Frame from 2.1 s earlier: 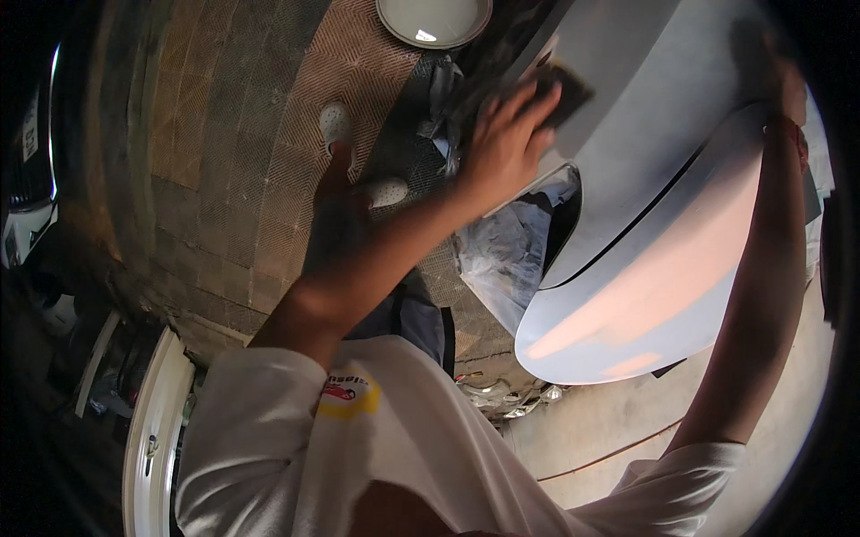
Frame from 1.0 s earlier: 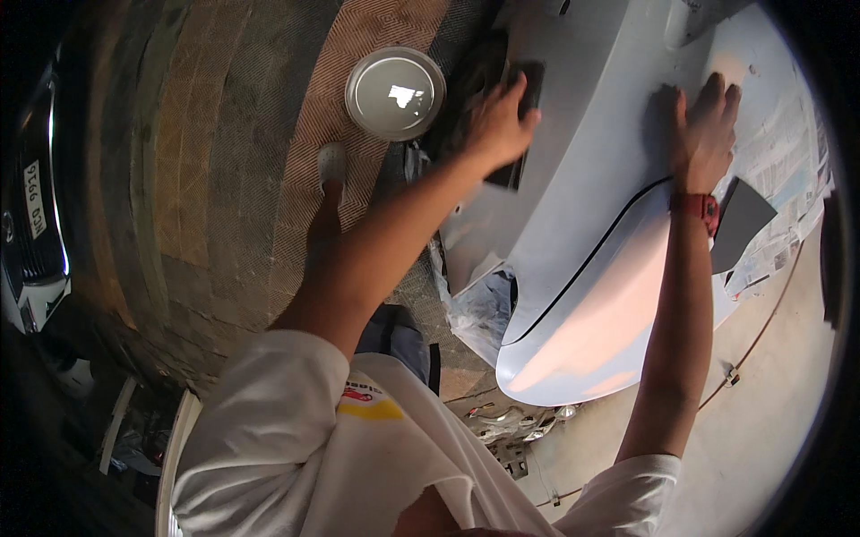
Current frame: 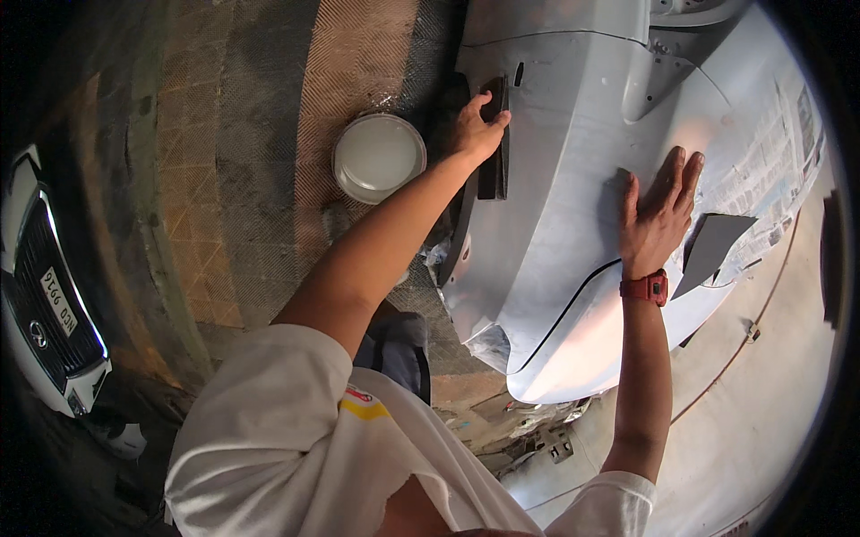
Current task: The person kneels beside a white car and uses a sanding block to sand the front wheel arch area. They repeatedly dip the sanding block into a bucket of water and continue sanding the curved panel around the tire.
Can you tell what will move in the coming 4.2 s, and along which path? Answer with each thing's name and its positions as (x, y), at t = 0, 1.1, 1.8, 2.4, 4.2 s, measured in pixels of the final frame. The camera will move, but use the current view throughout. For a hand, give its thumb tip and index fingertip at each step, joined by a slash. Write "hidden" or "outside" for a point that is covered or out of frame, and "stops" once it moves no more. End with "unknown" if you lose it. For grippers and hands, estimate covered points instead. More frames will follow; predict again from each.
black sanding block: (494, 140) (525, 167) (505, 199) (489, 182) (376, 168)
left hand: (509, 111)/(486, 91) (542, 160)/(519, 112) (521, 192)/(502, 149) (508, 175)/(489, 136) (391, 164)/(393, 154)

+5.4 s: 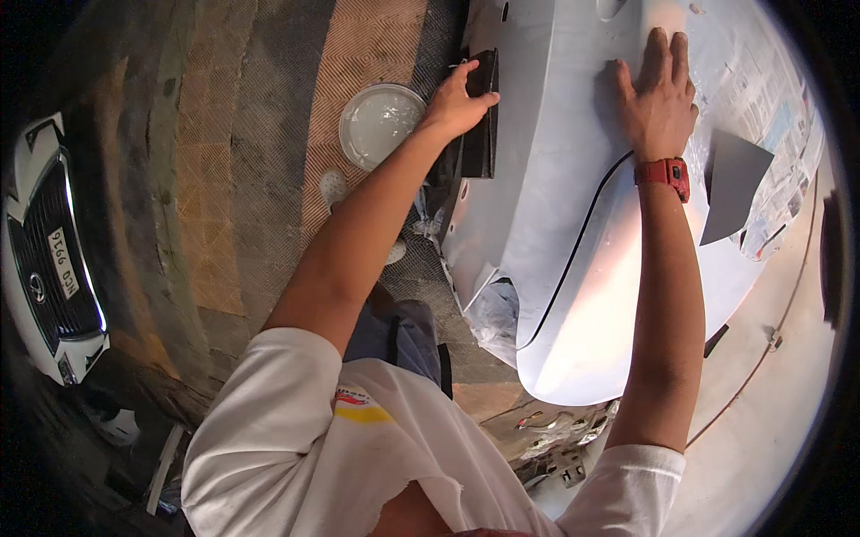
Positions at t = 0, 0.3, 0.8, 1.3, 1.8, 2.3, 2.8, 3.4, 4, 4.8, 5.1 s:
black sanding block: (480, 115) (499, 198) (493, 193) (497, 198) (501, 193) (508, 169) (513, 138) (491, 64) (500, 60) (491, 65) (503, 125)
left hand: (496, 94)/(471, 65) (523, 201)/(507, 152) (511, 199)/(499, 154) (513, 211)/(503, 165) (516, 202)/(504, 155) (524, 171)/(508, 128) (530, 135)/(511, 94) (501, 38)/(480, 29) (515, 40)/(492, 26) (499, 43)/(477, 34) (522, 123)/(503, 84)

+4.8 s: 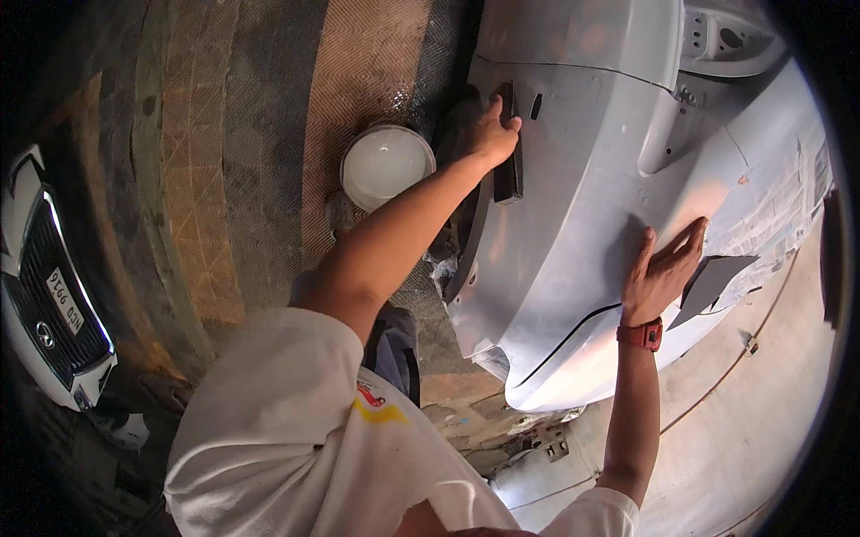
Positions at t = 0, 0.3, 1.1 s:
black sanding block: (508, 145) (514, 236) (502, 234)
left hand: (521, 124)/(497, 101) (532, 236)/(520, 190) (516, 228)/(503, 187)
right hand: (650, 228)/(703, 221) (651, 232)/(704, 226) (651, 211)/(707, 204)

